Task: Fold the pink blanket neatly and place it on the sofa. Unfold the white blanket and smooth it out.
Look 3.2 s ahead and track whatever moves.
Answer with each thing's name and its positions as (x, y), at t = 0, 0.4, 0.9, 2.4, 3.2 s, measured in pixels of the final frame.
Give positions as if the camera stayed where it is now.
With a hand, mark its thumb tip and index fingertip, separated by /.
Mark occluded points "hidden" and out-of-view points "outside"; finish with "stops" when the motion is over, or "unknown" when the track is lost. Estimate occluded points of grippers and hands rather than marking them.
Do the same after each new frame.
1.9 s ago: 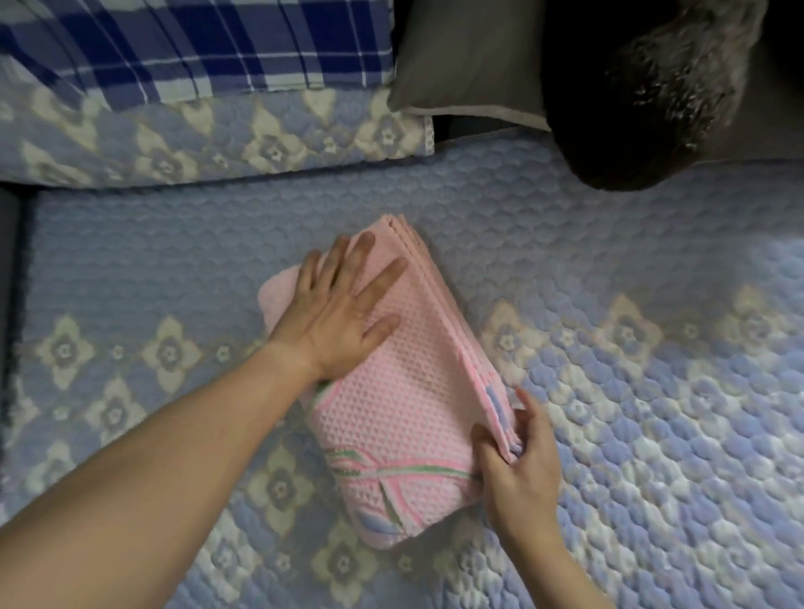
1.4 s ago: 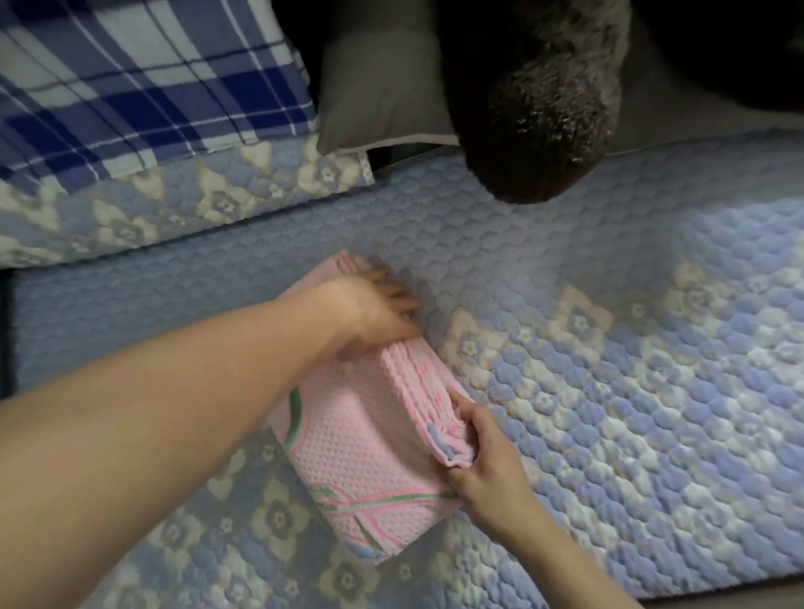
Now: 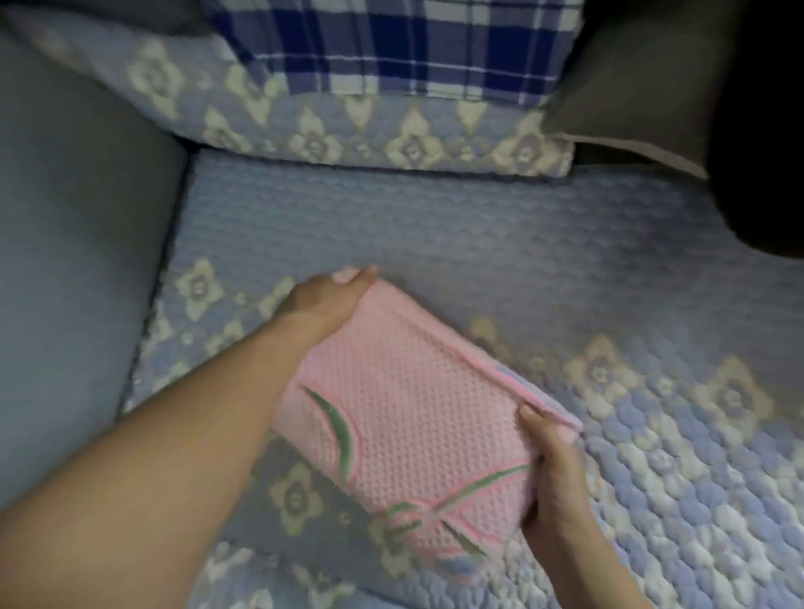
pink blanket with leaf pattern: (417, 424) (268, 364) (266, 344) hidden (183, 511)
left hand: (374, 267)/(348, 275) (243, 348)/(239, 320) (268, 295)/(250, 264) outside outside
right hand: (514, 415)/(499, 396) (352, 325)/(388, 311) (320, 345)/(333, 297) outside unknown

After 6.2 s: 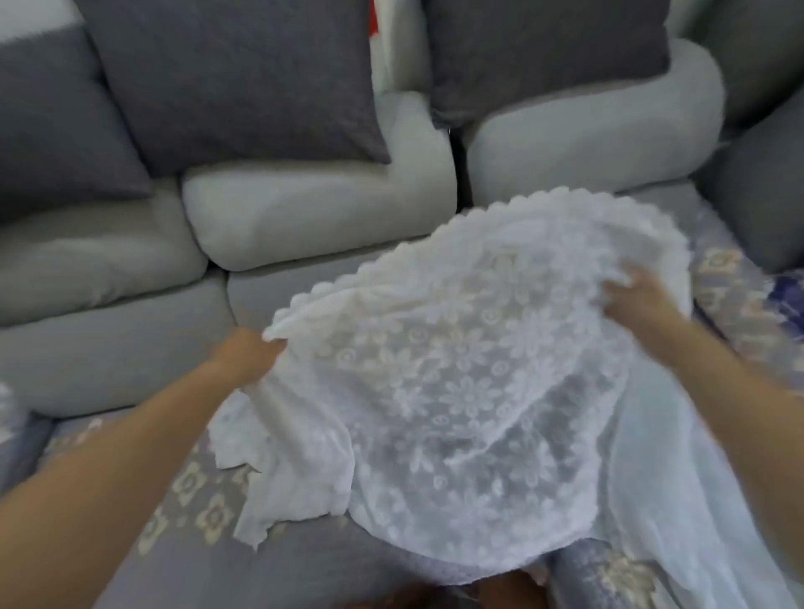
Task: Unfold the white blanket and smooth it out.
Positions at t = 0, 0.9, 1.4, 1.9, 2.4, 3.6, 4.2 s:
white floral lace blanket: (484, 383) (366, 481) (324, 493) (297, 500) (241, 482) (114, 472) (136, 499)
left hand: (285, 336)/(264, 358) (213, 424)/(251, 412) (161, 419)/(203, 417) (20, 380)/(1, 400) outside (31, 371)/(28, 338) outside
right hand: (611, 288)/(606, 264) (273, 376)/(274, 375) (272, 387)/(314, 362) (123, 462)/(220, 452) (94, 586)/(124, 566) outside outside

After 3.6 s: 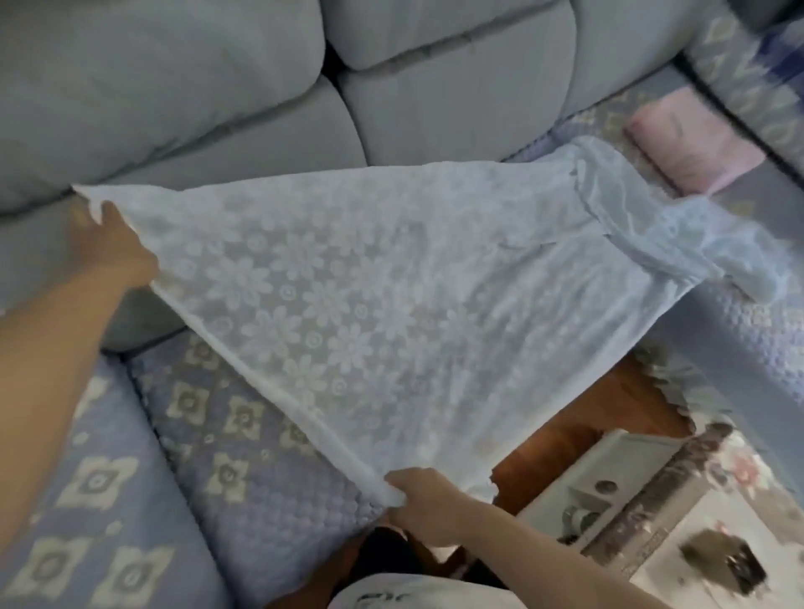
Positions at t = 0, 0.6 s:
white floral lace blanket: (446, 295) (497, 304)
left hand: (149, 261)/(101, 216) (292, 548)/(275, 560)
right hand: (386, 512)/(386, 513) (438, 470)/(427, 464)

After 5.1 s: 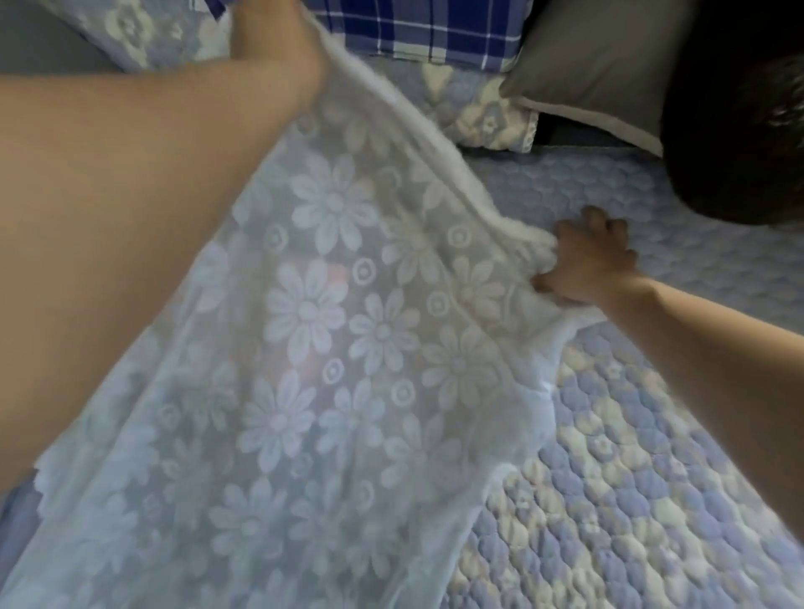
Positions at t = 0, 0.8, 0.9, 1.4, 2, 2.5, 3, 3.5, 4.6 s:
white floral lace blanket: (289, 427) (238, 500) (238, 531) outside outside outside outside outside hidden
left hand: (314, 114)/(277, 76) (447, 608)/(456, 599) outside outside outside outside outside outside unknown
right hand: (533, 277)/(560, 236) (601, 242)/(576, 250) (638, 174)/(589, 192) outside outside unknown

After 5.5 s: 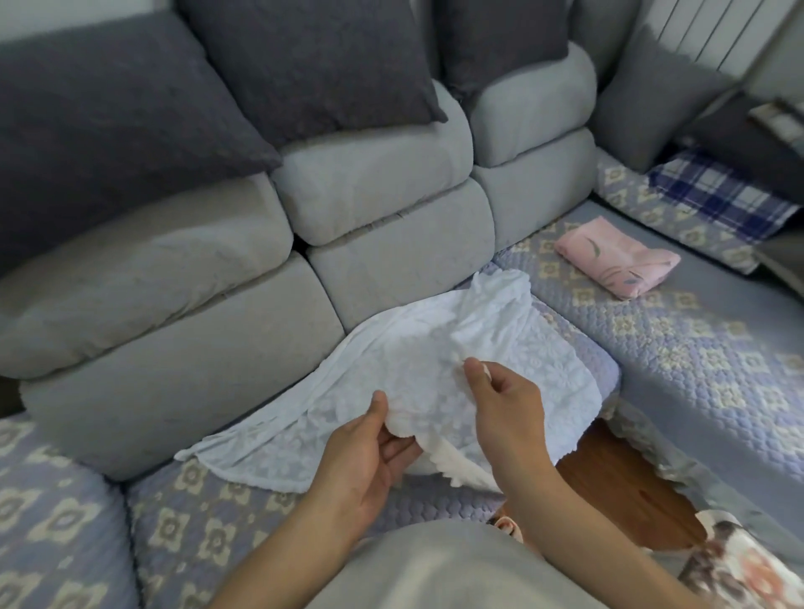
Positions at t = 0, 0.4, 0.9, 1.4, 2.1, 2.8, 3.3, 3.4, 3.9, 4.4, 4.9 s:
white floral lace blanket: (421, 377) (418, 380) (413, 384) (426, 385) (427, 385) (455, 356) (514, 364) (519, 361) (525, 353) (502, 364) (509, 368)
left hand: (383, 395)/(415, 409) (389, 408)/(423, 430) (429, 421)/(453, 440) (457, 433)/(479, 442) (540, 422)/(535, 422) (558, 383)/(540, 378) (534, 353)/(510, 372) (533, 358)/(513, 371) (520, 326)/(528, 347) (466, 344)/(501, 350) (519, 386)/(480, 398)
right hand: (470, 356)/(461, 385) (454, 395)/(442, 398) (427, 448)/(428, 394) (446, 480)/(453, 422) (579, 384)/(561, 396) (587, 347)/(623, 374) (631, 264)/(628, 282) (631, 252)/(636, 282) (640, 224)/(658, 267) (596, 236)/(608, 261) (647, 200)/(655, 239)

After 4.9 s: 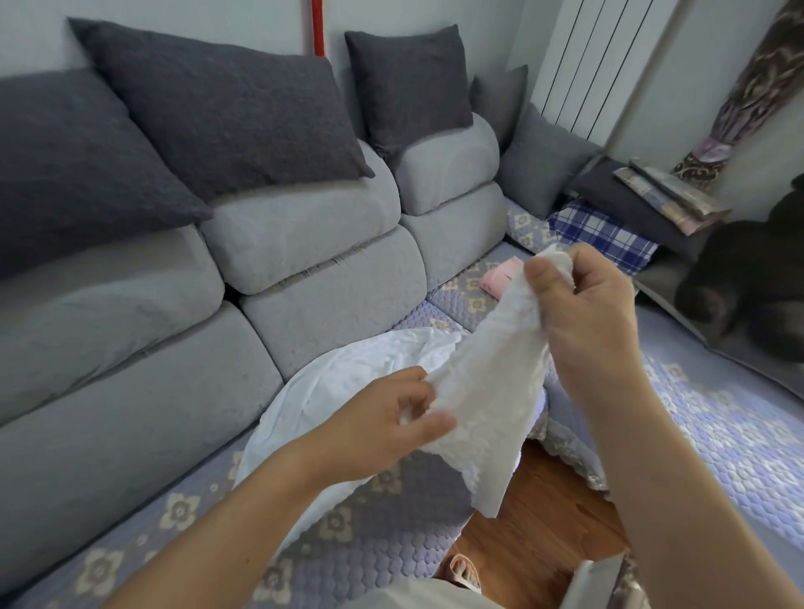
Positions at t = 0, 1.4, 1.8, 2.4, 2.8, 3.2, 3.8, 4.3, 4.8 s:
white floral lace blanket: (440, 402) (465, 233) (474, 272) (471, 290) (471, 289) (452, 304) (496, 243) (480, 253) (467, 259)
left hand: (450, 417)/(417, 432) outside (482, 26)/(447, 21) (378, 262)/(419, 271) (456, 247)/(431, 277) (417, 234)/(388, 251) (473, 182)/(430, 206) (477, 199)/(461, 212) (437, 173)/(447, 196)
right hand: (530, 256)/(541, 285) outside (445, 85)/(484, 96) outside/(522, 25) outside/(546, 34) (549, 0)/(540, 37) outside outside outside

